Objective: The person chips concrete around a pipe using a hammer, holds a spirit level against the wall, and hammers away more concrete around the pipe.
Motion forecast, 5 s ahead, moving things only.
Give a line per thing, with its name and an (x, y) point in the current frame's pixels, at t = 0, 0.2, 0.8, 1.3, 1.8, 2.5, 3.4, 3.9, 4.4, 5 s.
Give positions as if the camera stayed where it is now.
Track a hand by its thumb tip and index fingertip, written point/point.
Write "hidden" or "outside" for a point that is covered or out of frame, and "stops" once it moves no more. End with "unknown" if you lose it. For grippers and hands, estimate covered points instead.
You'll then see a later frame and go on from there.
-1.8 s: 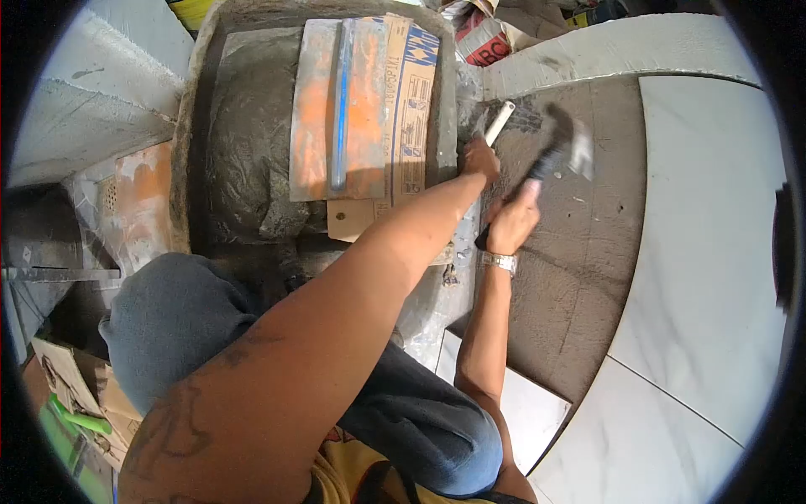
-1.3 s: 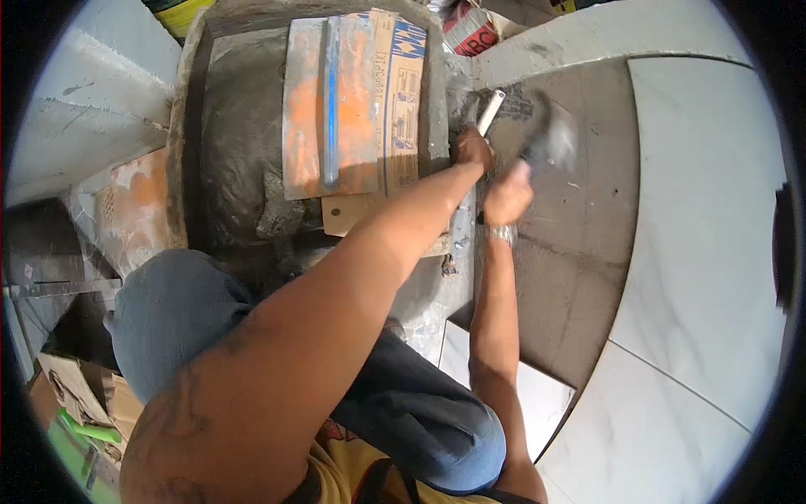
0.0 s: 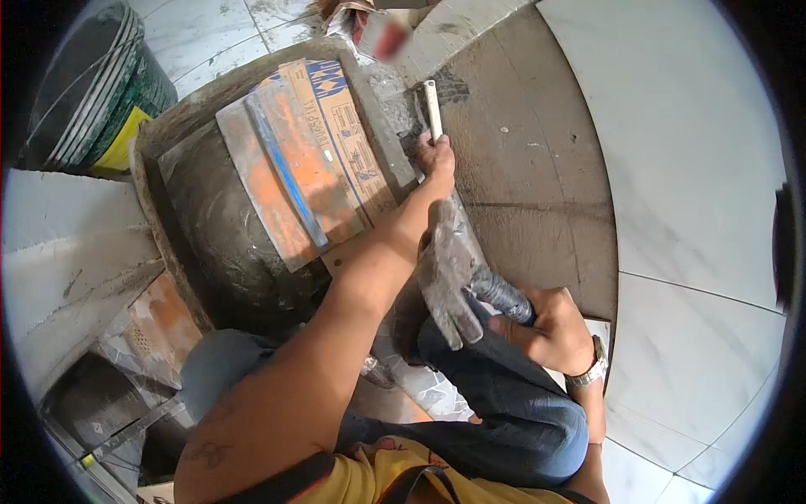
claw hammer with black grip: (494, 292) (485, 280) (448, 243) (411, 141) (422, 117) (425, 127) (441, 163) (425, 152) (444, 146) (461, 168)
chisel with white pipe sleeve: (437, 130) (434, 133) (425, 134) (422, 124) (419, 108) (423, 122) (377, 56) (388, 63) stops
left hand: (445, 135)/(433, 130) (445, 146)/(430, 138) (440, 139)/(439, 137) (440, 140)/(442, 145) (443, 139)/(443, 145) (440, 135)/(439, 145) (369, 61)/(377, 56) (377, 61)/(387, 58) stops
right hand: (498, 324)/(515, 315) (474, 312)/(489, 306) (451, 281)/(464, 287) (427, 168)/(451, 163) (429, 137)/(453, 142) (430, 142)/(451, 156) (452, 191)/(454, 196) (435, 178)/(438, 177) (442, 162)/(444, 170) (456, 174)/(457, 171)

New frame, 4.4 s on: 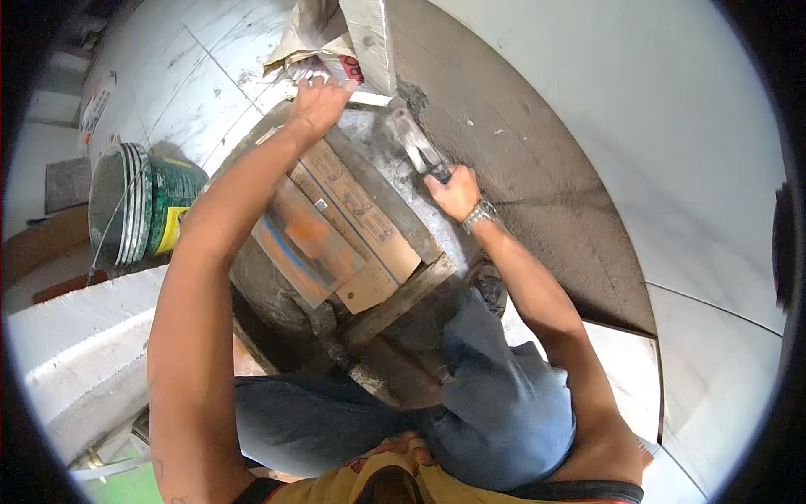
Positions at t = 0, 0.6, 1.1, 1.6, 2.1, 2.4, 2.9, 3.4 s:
claw hammer with black grip: (428, 159) (439, 181) (441, 178) (428, 155) (442, 171) (444, 178) (433, 172) (448, 159)
right hand: (427, 178)/(438, 182) (431, 191)/(440, 184) (440, 201)/(447, 207) (428, 181)/(438, 180) (430, 196)/(444, 204) (438, 203)/(449, 207) (435, 198)/(444, 197) (435, 182)/(444, 183)

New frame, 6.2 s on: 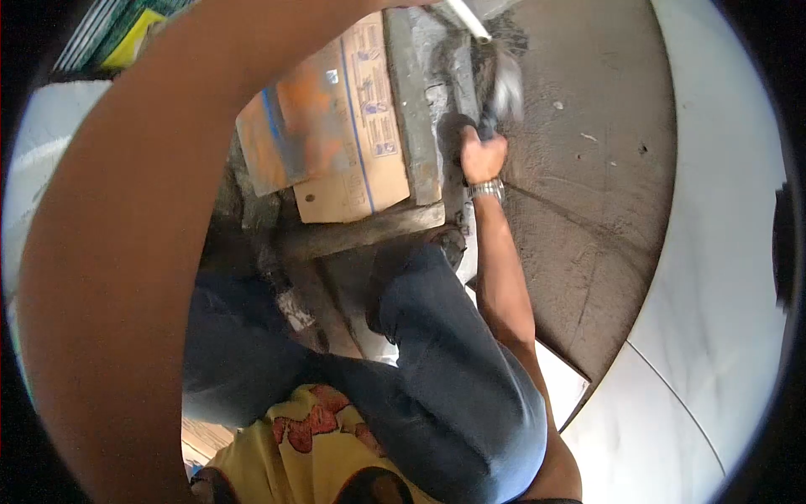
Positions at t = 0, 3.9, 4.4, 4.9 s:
claw hammer with black grip: (492, 110) hidden hidden (496, 93)

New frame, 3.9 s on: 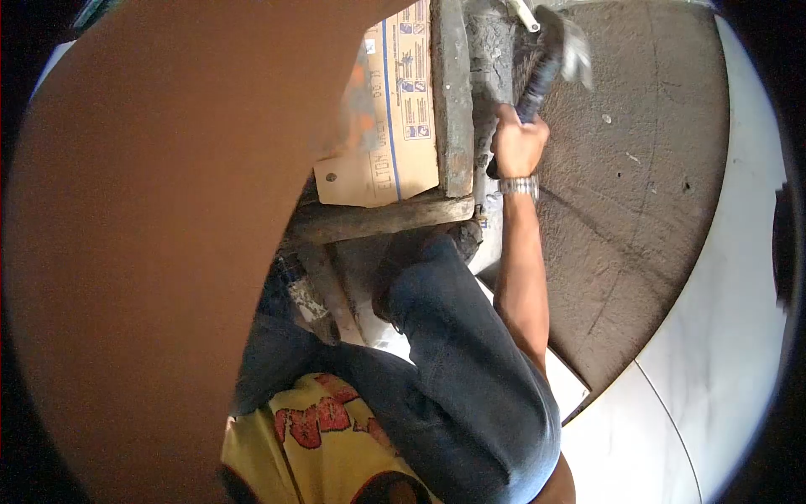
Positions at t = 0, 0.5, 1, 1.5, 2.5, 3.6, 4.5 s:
claw hammer with black grip: hidden hidden (538, 89) (519, 86) (463, 192) (536, 138) (579, 118)

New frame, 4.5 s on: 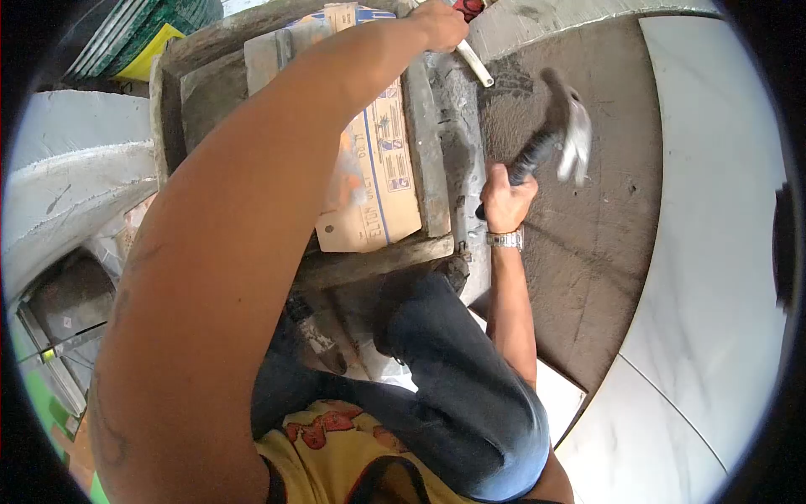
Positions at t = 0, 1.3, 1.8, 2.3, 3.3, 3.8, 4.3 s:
claw hammer with black grip: (535, 150) (472, 150) (501, 112) (487, 115) (457, 210) (456, 211) (487, 148)
chisel with white pipe sleeve: (462, 47) (444, 27) (453, 34) (454, 35) (454, 33) (449, 35) (446, 31)
right hand: (493, 163)/(492, 179) (463, 176)/(468, 190) (486, 133)/(484, 155) (476, 136)/(480, 160) (452, 231)/(453, 248) (450, 230)/(450, 241) (488, 181)/(492, 196)

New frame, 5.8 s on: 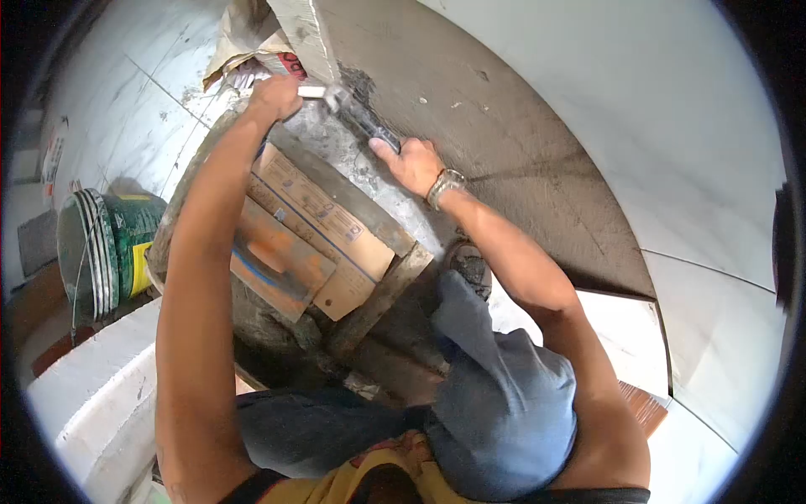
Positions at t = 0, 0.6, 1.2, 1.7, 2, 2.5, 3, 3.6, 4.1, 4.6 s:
claw hammer with black grip: (365, 121) (429, 208) (436, 237) (430, 229) (440, 227) (317, 269) (256, 237) (325, 146) (286, 180) (280, 231)
chisel with white pipe sleeve: (295, 91) (306, 96) (285, 85) (307, 136) (359, 142) (363, 133) (368, 120) (361, 106) stops
left hand: (295, 98)/(286, 93) (296, 101)/(295, 97) (270, 92)/(286, 81) (320, 124)/(322, 119) (366, 126)/(376, 124) (370, 129)/(380, 131) (400, 126)/(392, 129) (391, 118)/(386, 126) (391, 120)/(388, 126) (379, 110)/(387, 115)
right hand: (370, 151)/(397, 163) (432, 228)/(455, 238) (444, 261)/(456, 271) (444, 258)/(453, 268) (448, 262)/(456, 267) (361, 330)/(414, 303) (297, 274)/(343, 226) (344, 178)/(395, 160) (320, 222)/(378, 189) (316, 267)/(372, 220)

